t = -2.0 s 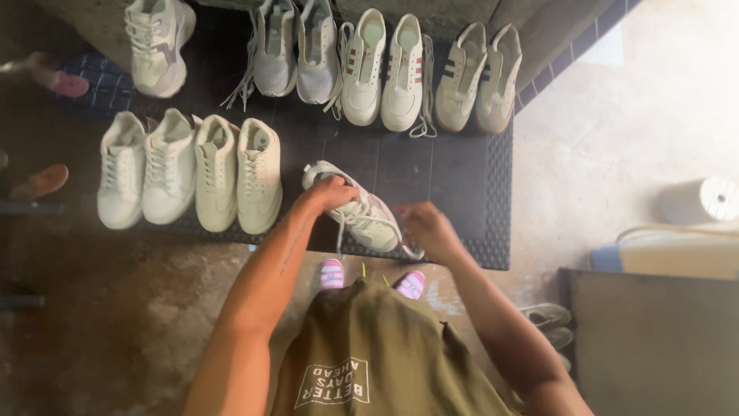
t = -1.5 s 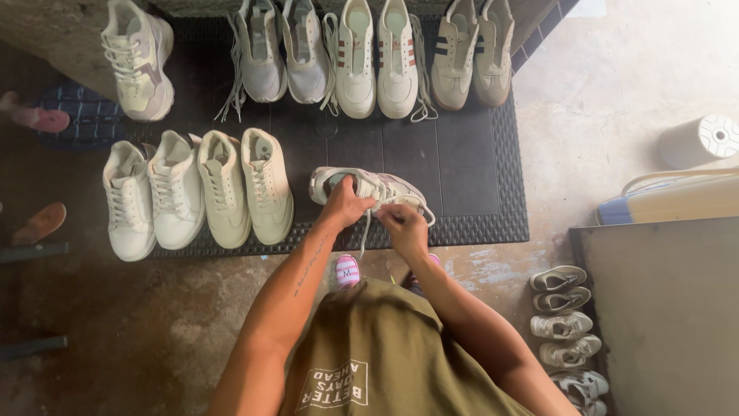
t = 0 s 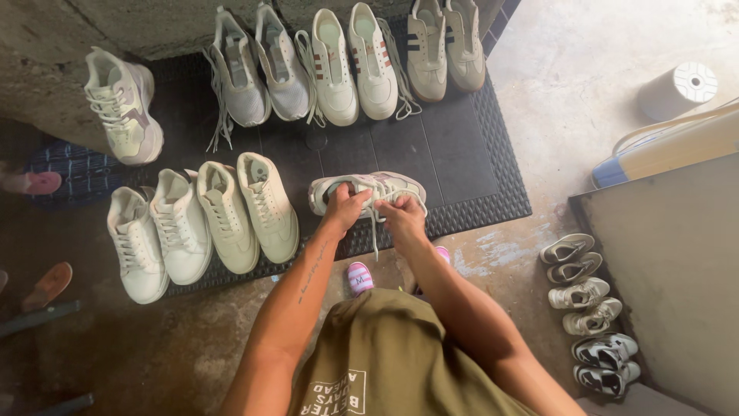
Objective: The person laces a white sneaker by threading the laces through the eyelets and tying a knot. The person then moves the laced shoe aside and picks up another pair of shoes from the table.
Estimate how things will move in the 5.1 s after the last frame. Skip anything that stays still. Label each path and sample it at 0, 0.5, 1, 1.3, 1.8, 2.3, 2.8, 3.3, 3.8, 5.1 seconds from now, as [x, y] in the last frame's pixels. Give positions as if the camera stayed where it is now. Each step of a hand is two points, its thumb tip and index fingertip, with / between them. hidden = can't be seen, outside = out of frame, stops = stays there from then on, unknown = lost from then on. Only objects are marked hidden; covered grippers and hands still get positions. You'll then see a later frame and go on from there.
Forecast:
white and lilac chunky sneaker: [374, 192] [373, 190] [368, 192] [365, 192] [381, 192] [390, 193] [392, 192] [391, 190] [391, 189] [381, 195]
white shoelace: [375, 203] [378, 197] [375, 198] [379, 199] [394, 168] [397, 182] [390, 192] [389, 185] [390, 186] [353, 197]
left hand: [370, 189]/[369, 186] [371, 189]/[366, 187] [369, 197]/[371, 191] [371, 197]/[374, 192] [376, 194]/[371, 185] [374, 187]/[372, 184] [376, 188]/[371, 179] [386, 181]/[380, 180] [385, 177]/[380, 174] [234, 262]/[241, 256]
right hand: [379, 202]/[398, 202] [382, 199]/[390, 186] [381, 200]/[380, 191] [387, 192]/[384, 195] outside [396, 148]/[385, 142] [393, 175]/[385, 171] [392, 173]/[384, 170] [387, 166]/[380, 164] [382, 171]/[365, 157]

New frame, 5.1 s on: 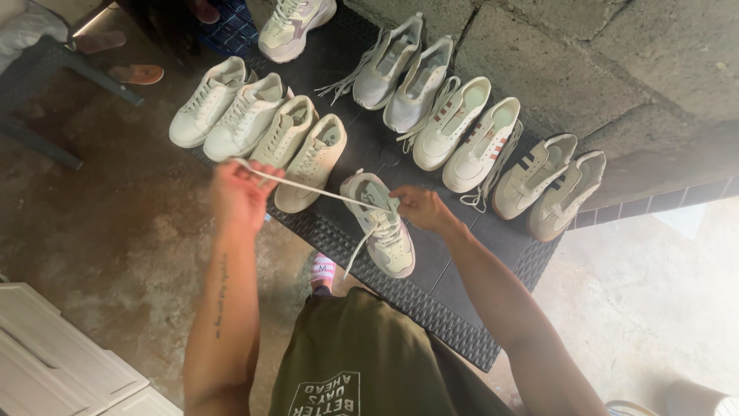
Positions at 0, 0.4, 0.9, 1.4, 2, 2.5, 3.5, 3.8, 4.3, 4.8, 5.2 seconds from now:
white shoelace: [358, 203] [377, 225] [363, 216] [366, 234] [362, 233] [362, 235] [365, 230] [366, 232] [368, 231] [376, 224] [387, 202]
left hand: [238, 160]/[246, 162] [362, 204]/[359, 200] [316, 191]/[316, 191] [351, 249]/[357, 250] [351, 221]/[353, 221] [357, 217]/[350, 210] [365, 203]/[363, 203] [367, 205]/[362, 206] [368, 202]/[368, 204] [375, 208]/[366, 211] [374, 211]/[364, 217]
right hand: [397, 210]/[395, 190] [390, 217]/[391, 208] [397, 206]/[398, 207] [373, 213]/[365, 206] [369, 217]/[366, 211] [368, 220]/[366, 214] [376, 214]/[372, 208] [376, 209]/[374, 209] [378, 205]/[378, 206] [391, 190]/[394, 189] [430, 157]/[430, 157]

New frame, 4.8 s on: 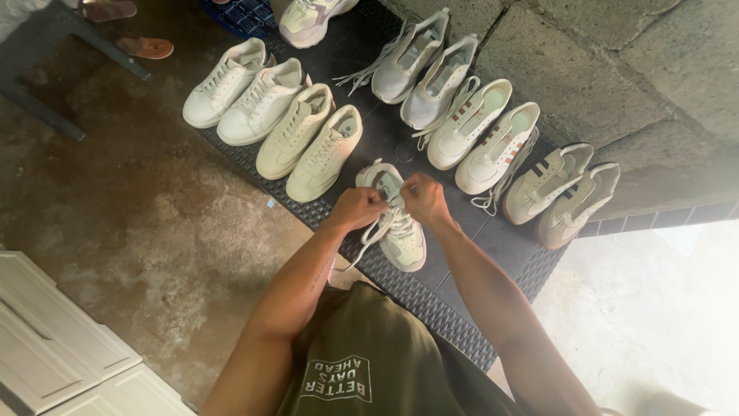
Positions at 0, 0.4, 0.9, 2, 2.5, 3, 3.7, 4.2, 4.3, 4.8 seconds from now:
white shoelace: [386, 222] [398, 201] [389, 219] [389, 219] [384, 221] [385, 229] [391, 226] [438, 218] [443, 221] [418, 227]
left hand: [386, 206]/[376, 208] [384, 209]/[374, 214] [383, 210]/[383, 210] [377, 216]/[378, 210] [374, 213]/[376, 211] [387, 208]/[381, 205] [387, 209]/[388, 207] [385, 199]/[383, 188] [385, 200]/[383, 190] [396, 204]/[389, 204]
right hand: [404, 188]/[406, 188] [444, 158]/[445, 158] [394, 202]/[398, 205] [404, 207]/[398, 196] [398, 225]/[395, 220] [381, 244]/[395, 232] [379, 258]/[379, 253] [529, 210]/[523, 211] [542, 204]/[533, 200] [472, 219]/[467, 202]

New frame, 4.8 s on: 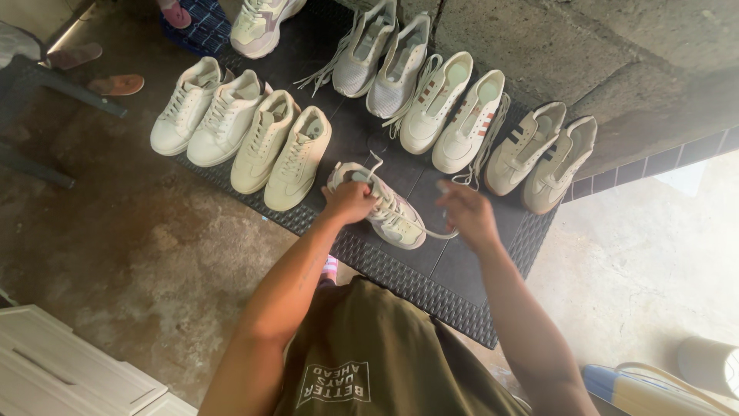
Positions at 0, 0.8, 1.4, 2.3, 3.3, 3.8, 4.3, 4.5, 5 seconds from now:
white and lilac chunky sneaker: [382, 208] [385, 212] [385, 210] [376, 212] [381, 213] [381, 222] [381, 235] [379, 238] [378, 241]
white shoelace: [398, 217] [388, 207] [386, 201] [318, 191] [376, 203] [380, 208] [382, 219] [380, 222] [388, 237]
left hand: [375, 198]/[369, 199] [380, 191]/[378, 190] [383, 192]/[380, 193] [200, 187]/[197, 187] [367, 194]/[361, 189] [379, 200]/[369, 195] [374, 216]/[368, 209] [371, 224]/[366, 215] [383, 232]/[386, 228]
right hand: [450, 201]/[443, 185] [395, 188]/[393, 185] [387, 192]/[379, 175] [378, 199]/[373, 184] [371, 198]/[367, 173] [386, 195]/[387, 185] [385, 220]/[404, 220] [380, 227]/[398, 229] [404, 228]/[405, 237]

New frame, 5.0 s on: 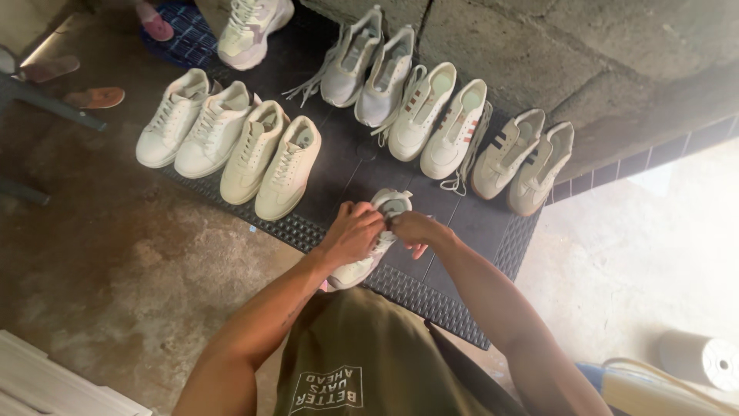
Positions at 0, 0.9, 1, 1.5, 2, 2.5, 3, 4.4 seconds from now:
white and lilac chunky sneaker: [371, 245] [363, 240] [364, 239] [367, 237] [356, 238] [362, 236] stops
white shoelace: [380, 240] [371, 232] [371, 227] [371, 230] [374, 235] [375, 227] [376, 229] hidden
left hand: [375, 236]/[378, 231] [360, 240]/[370, 229] [359, 235]/[369, 226] [361, 235]/[371, 225] [374, 225]/[361, 228] [370, 226]/[363, 230] [371, 226]/[363, 231] [364, 226]/[360, 233]
right hand: [396, 231]/[396, 240] [379, 226]/[373, 220] [385, 220]/[378, 203] [382, 217]/[384, 218] [380, 219]/[380, 218] [387, 219]/[382, 213] [396, 232]/[394, 233] [351, 212]/[351, 227]

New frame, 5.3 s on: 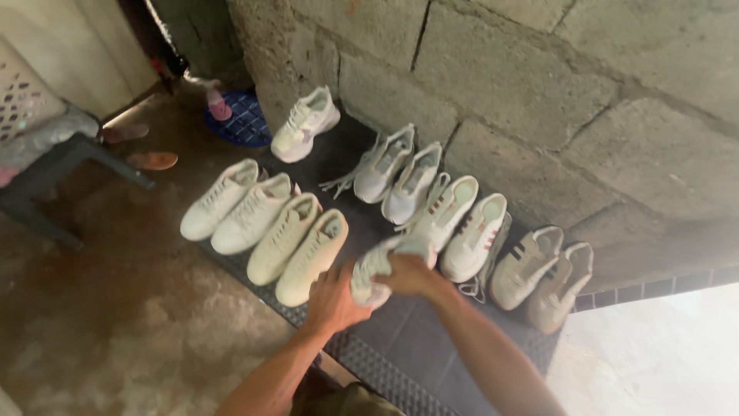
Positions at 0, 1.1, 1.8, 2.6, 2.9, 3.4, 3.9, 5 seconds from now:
white and lilac chunky sneaker: [388, 266] [348, 139] [343, 141] stops
white shoelace: [369, 270] [344, 139] stops
white sneaker with red stripes: [445, 215] [445, 215] [453, 214] [446, 277] [464, 358] [460, 371] [472, 364] [472, 364]
white sneaker with red stripes: [473, 238] [473, 238] [481, 238] [479, 294] [497, 386] [506, 391] stops
folded white shoelace bundle: [431, 199] [431, 199] [431, 199] [431, 199] [431, 199] [431, 199] [434, 191] [425, 301]
left hand: [366, 304]/[355, 260] [343, 167]/[329, 141] [463, 236]/[468, 216] [472, 280]/[486, 275] [494, 369]/[509, 366] [491, 353]/[501, 348] [438, 225]/[439, 215] [435, 307]/[432, 296]
right hand: [373, 280]/[389, 263] [345, 183]/[354, 174] [447, 255]/[491, 255] [455, 326]/[499, 315] outside/[519, 414] [487, 388]/[527, 383] [402, 242]/[426, 238] [397, 347]/[404, 351]

